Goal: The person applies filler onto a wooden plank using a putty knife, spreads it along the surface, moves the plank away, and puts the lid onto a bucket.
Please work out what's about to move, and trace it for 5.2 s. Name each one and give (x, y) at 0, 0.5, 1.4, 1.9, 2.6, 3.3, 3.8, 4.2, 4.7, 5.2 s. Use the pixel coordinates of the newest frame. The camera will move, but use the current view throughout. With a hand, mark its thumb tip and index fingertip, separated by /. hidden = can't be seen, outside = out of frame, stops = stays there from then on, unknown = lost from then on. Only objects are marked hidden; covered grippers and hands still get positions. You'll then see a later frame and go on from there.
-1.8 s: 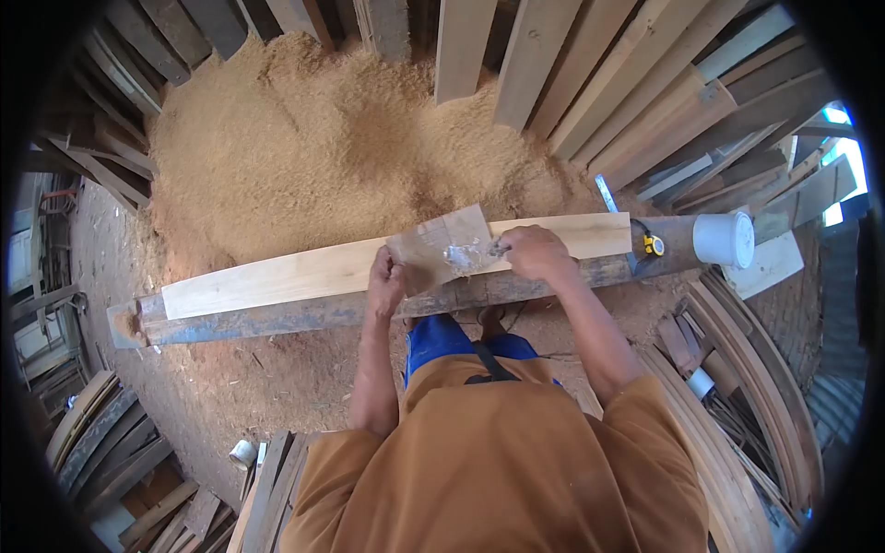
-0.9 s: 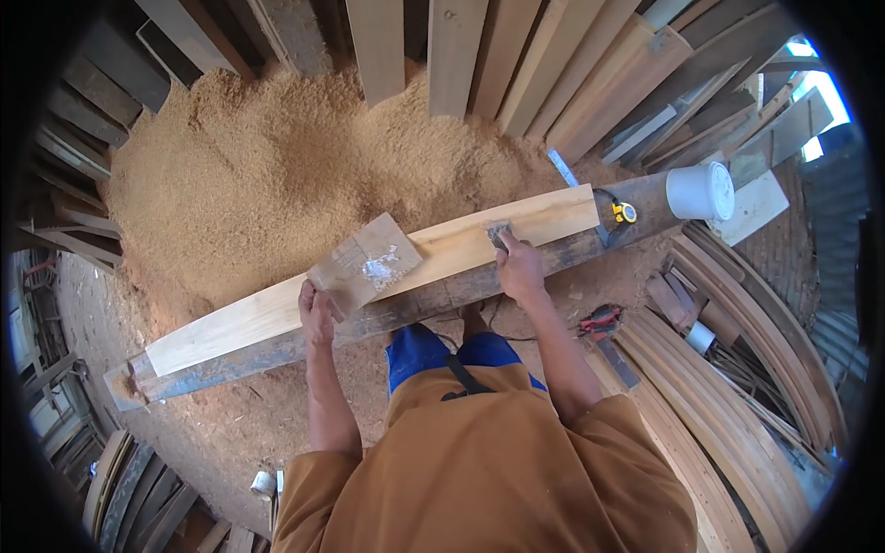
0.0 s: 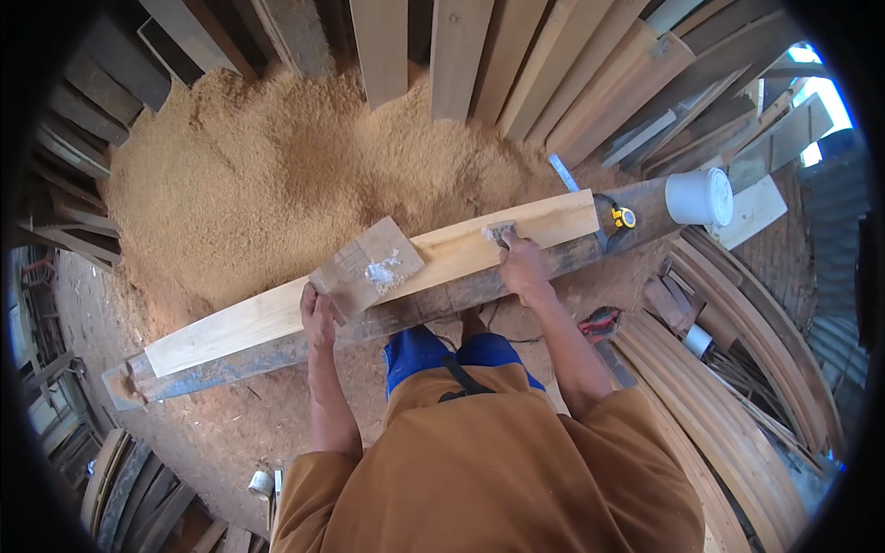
putty knife: (503, 238) (503, 245) (488, 249) (500, 243) (519, 247) (500, 262) (477, 257) (460, 269) (475, 287) (596, 214)
small rectangular filler board: (368, 268) (369, 268) (367, 269) (366, 269) (367, 268) (361, 268) (349, 277) (346, 279) (332, 259) (351, 266)
left hand: (326, 294)/(330, 287) (325, 294)/(329, 288) (326, 297)/(330, 289) (327, 295)/(331, 286) (325, 294)/(328, 284) (321, 297)/(324, 278) (312, 310)/(314, 292) (309, 311)/(309, 293) (299, 299)/(298, 283) (318, 317)/(310, 297)
right hand: (502, 252)/(506, 238) (505, 260)/(505, 247) (486, 270)/(490, 256) (496, 259)/(499, 244) (519, 258)/(522, 238) (499, 280)/(511, 251) (471, 277)/(476, 257) (462, 285)/(460, 265) (470, 299)/(474, 271) (586, 224)/(599, 219)

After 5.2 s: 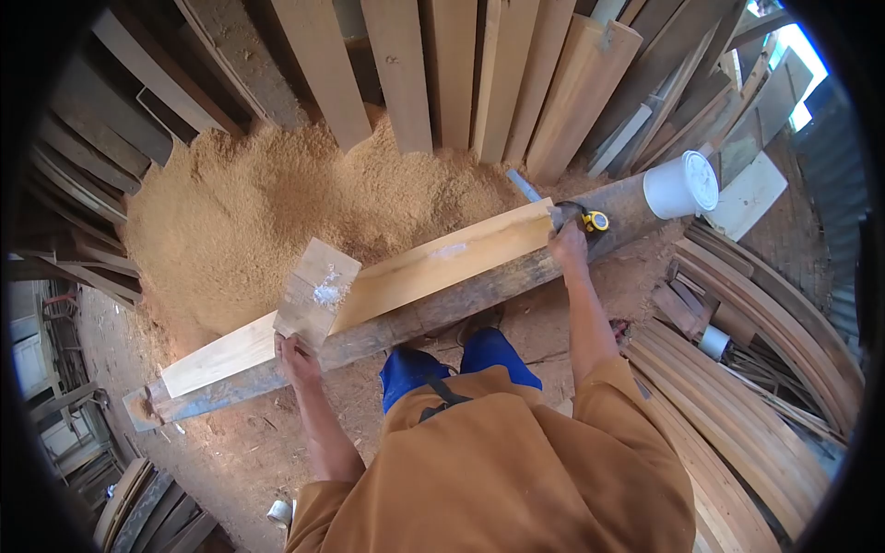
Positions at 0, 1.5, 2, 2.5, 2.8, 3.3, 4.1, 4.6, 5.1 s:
long pale wooden plank: (362, 294) (352, 316) stops
putty knife: (560, 221) (497, 286) (454, 292) (473, 285) (436, 284) (403, 324) (482, 280) (485, 288) (557, 263)
small rectangular filler board: (317, 292) (295, 312) (305, 319) stops
left hand: (292, 337)/(287, 320) (285, 349)/(278, 337) (288, 353)/(268, 348) (290, 350)/(261, 343) (302, 366)/(274, 364) (302, 355)/(273, 350) (433, 336)/(413, 300) (431, 338)/(414, 303) (480, 327)/(455, 294)
right hand: (550, 233)/(565, 226) (497, 299)/(501, 275) (452, 310)/(459, 288) (488, 300)/(478, 275) (451, 296)/(439, 275) (417, 334)/(409, 313) (481, 295)/(489, 274) (490, 303)/(493, 284) (569, 278)/(561, 259)

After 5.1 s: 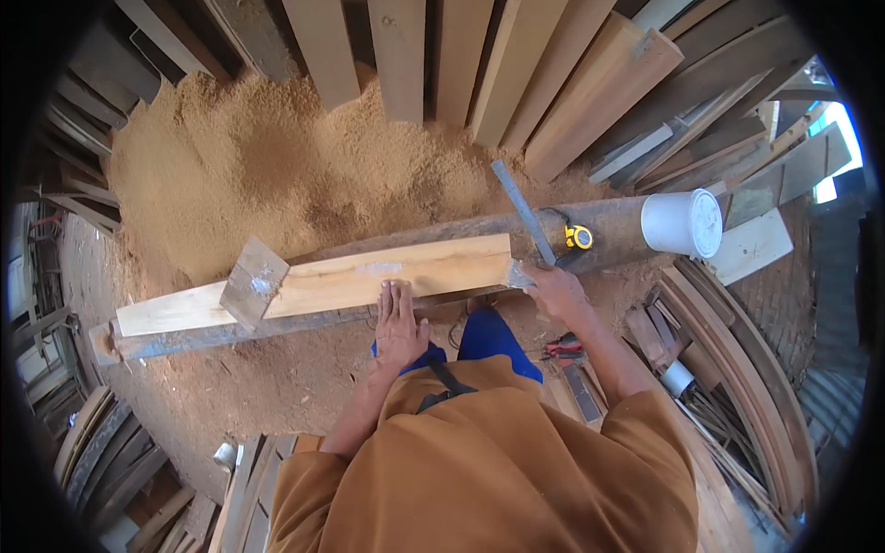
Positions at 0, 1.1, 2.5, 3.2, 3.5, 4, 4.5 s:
putty knife: (521, 276) (413, 275) (380, 260) (435, 254) (511, 238) (516, 241) (509, 271)
left hand: (424, 327)/(405, 287) (390, 337)/(370, 327) (353, 309)/(320, 291) (352, 310)/(317, 291) (433, 287)/(404, 258) (463, 297)/(459, 290) (251, 324)/(262, 325)
right hand: (530, 296)/(528, 272) (431, 285)/(419, 267) (395, 268)/(384, 247) (457, 258)/(450, 249) (523, 251)/(520, 230) (526, 254)/(518, 228) (517, 285)/(513, 267)

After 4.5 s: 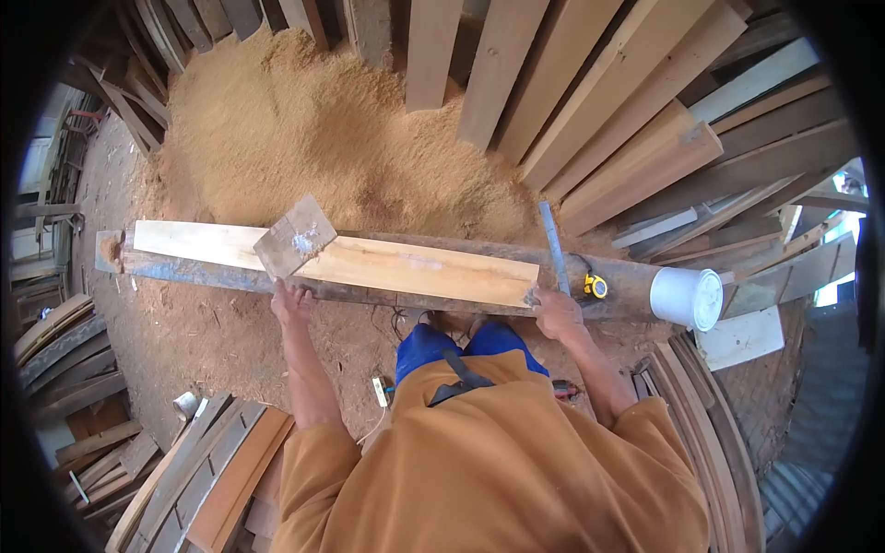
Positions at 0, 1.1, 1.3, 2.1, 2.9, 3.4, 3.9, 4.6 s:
putty knife: (534, 297) (536, 295) (536, 306) (513, 299) (567, 312) (679, 320) (729, 339) (521, 244)
small rectangular filler board: (295, 238) (336, 231) (354, 232) (367, 220) (417, 222) (638, 269) (709, 307) (709, 307)
left hand: (278, 277)/(286, 283) (301, 270)/(299, 272) (316, 267)/(314, 269) (325, 251)/(323, 254) (367, 246)/(365, 249) (601, 278)/(598, 275) (683, 298)/(675, 291) (468, 316)/(470, 322)
right hand: (538, 311)/(538, 295) (533, 306)/(546, 287) (534, 315)/(545, 291) (506, 319)/(511, 310) (571, 319)/(564, 317) (676, 320)/(673, 316) (720, 346)/(731, 335) (529, 262)/(530, 248)

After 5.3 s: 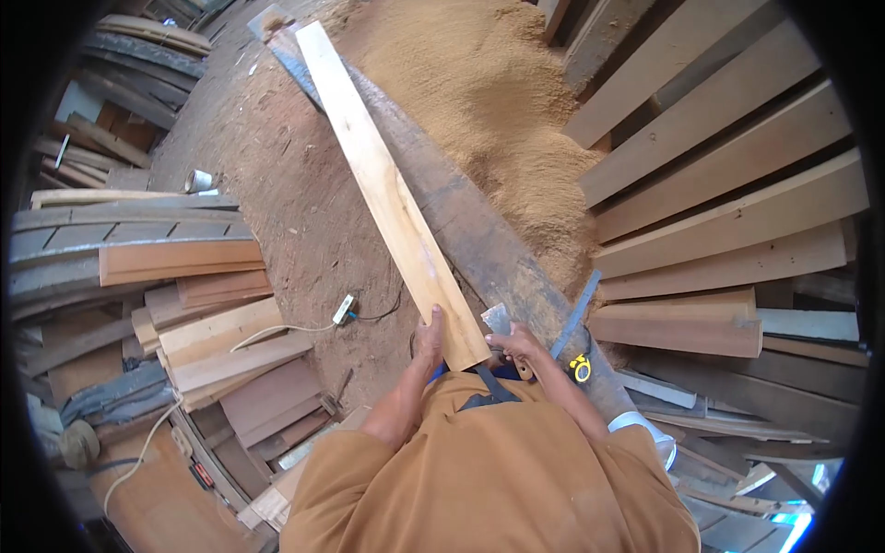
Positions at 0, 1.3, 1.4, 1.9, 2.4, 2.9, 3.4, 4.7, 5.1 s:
long pale wooden plank: (390, 200) (425, 158) (426, 161) (430, 163) (420, 158) (414, 155) (411, 148) (388, 137) (388, 137)
putty knife: (499, 325) (553, 307) (550, 302) (563, 299) hidden hidden hidden (379, 134) (365, 119)
left hand: (436, 306)/(440, 307) (477, 270)/(466, 248) (482, 279)/(474, 253) (481, 287)/(458, 267) (474, 276)/(448, 244) (441, 223)/(414, 192) (439, 244)/(423, 210) (346, 147)/(337, 138) (343, 125)/(327, 127)
right hand: (489, 337)/(495, 337) (531, 330)/(553, 302) (532, 331)/(554, 301) (548, 317)/(568, 296) (533, 337)/(559, 301) (533, 335)/(568, 308) (548, 297)/(557, 284) (382, 145)/(384, 134) (367, 129)/(368, 122)

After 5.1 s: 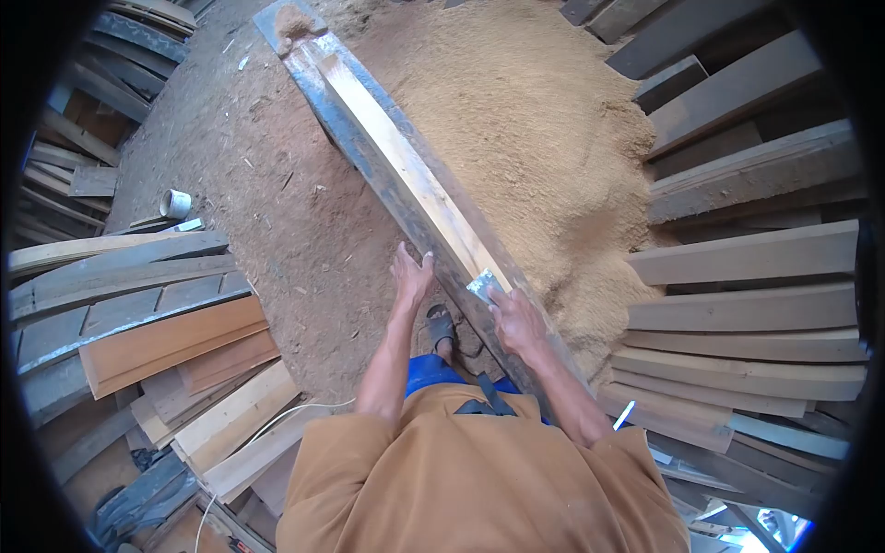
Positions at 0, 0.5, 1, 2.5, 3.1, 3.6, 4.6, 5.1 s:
putty knife: (487, 289) (453, 237) (432, 199) (447, 190) (449, 186) (452, 188) (474, 185) (475, 181)
left hand: (429, 255)/(399, 243) (413, 222)/(396, 222) stops
right hand: (494, 310)/(490, 292) (463, 260)/(460, 242) (444, 217)/(441, 200) (463, 198)/(456, 184) (470, 187)/(462, 184) (468, 190)/(461, 187) (488, 185)/(480, 187) (468, 195)/(477, 170)

